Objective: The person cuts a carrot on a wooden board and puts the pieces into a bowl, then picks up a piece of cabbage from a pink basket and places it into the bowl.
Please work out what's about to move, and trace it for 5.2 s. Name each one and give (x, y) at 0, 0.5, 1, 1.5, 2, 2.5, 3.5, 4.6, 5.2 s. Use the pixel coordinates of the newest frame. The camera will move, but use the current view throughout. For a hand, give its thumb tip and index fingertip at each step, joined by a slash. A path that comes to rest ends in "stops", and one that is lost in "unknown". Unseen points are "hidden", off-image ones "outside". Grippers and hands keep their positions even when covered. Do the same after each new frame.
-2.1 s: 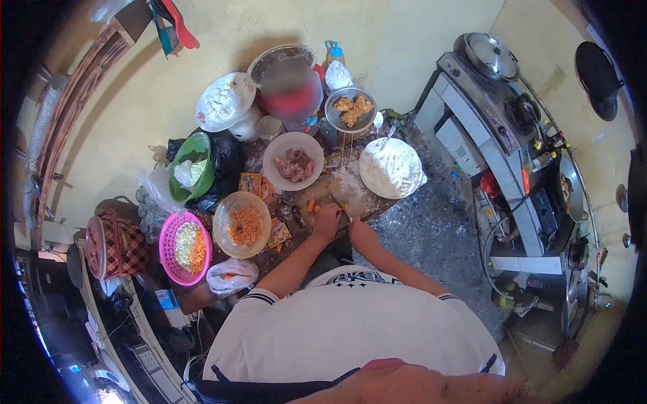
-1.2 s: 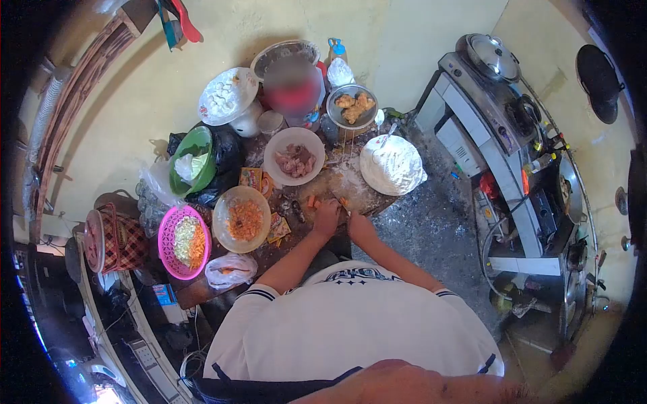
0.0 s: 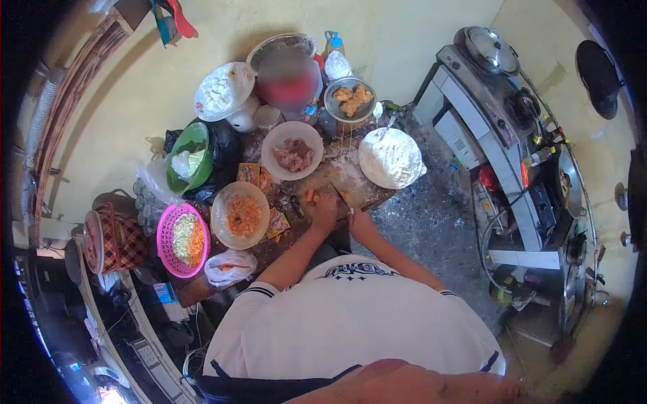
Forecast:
kitchen knife: (342, 198) (339, 197) (340, 197) (338, 196) (342, 199) (352, 194) (360, 198) (361, 203) (358, 209)
left hand: (337, 204)/(336, 200) (336, 202)/(336, 199) (337, 202)/(336, 199) (337, 204)/(337, 199) (341, 202)/(339, 196) (340, 196)/(336, 194) (331, 195)/(331, 194) (343, 203)/(348, 196) (343, 203)/(346, 196)
right hand: (349, 214)/(354, 214) (348, 211)/(352, 214) (348, 212)/(352, 213) (346, 210)/(349, 211) (351, 216)/(355, 214) (358, 213)/(364, 211) (364, 214)/(368, 215) (365, 218)/(369, 219) (365, 220)/(369, 223)

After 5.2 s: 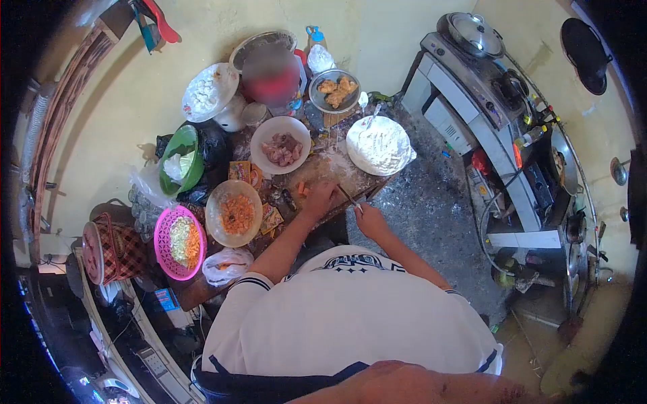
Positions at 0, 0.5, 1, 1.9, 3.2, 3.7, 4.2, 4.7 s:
carrot piece: (337, 192) (337, 193) (336, 194) (335, 194) (321, 192) (322, 191) (334, 191) (335, 192)
left hand: (334, 193)/(336, 185) (335, 194)/(338, 185) (336, 196)/(338, 184) (335, 197)/(335, 184) (309, 184)/(309, 176) (323, 193)/(320, 189) (336, 194)/(335, 190) (335, 195)/(336, 190)

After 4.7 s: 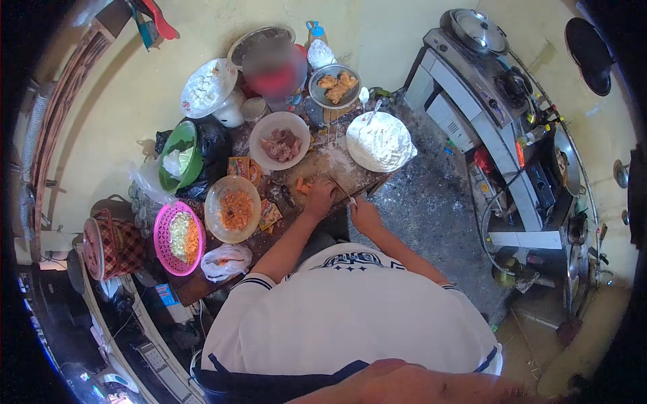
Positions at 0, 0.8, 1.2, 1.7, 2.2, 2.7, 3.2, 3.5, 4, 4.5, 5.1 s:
carrot piece: (334, 189) (335, 190) (335, 190) (334, 191) (335, 191) (316, 182) hidden hidden hidden hidden hidden
carrot chunk: (305, 189) (305, 189) (305, 189) (305, 189) (305, 189) hidden hidden hidden (334, 185) (330, 192) (331, 191)
left hand: (334, 192)/(335, 187) (335, 194)/(335, 188) (333, 193)/(334, 188) (335, 194)/(334, 190) (335, 195)/(334, 191) (317, 184)/(317, 179) (319, 186)/(319, 182) (320, 181)/(322, 181) (334, 192)/(335, 186) (330, 198)/(329, 184) (331, 197)/(330, 182)

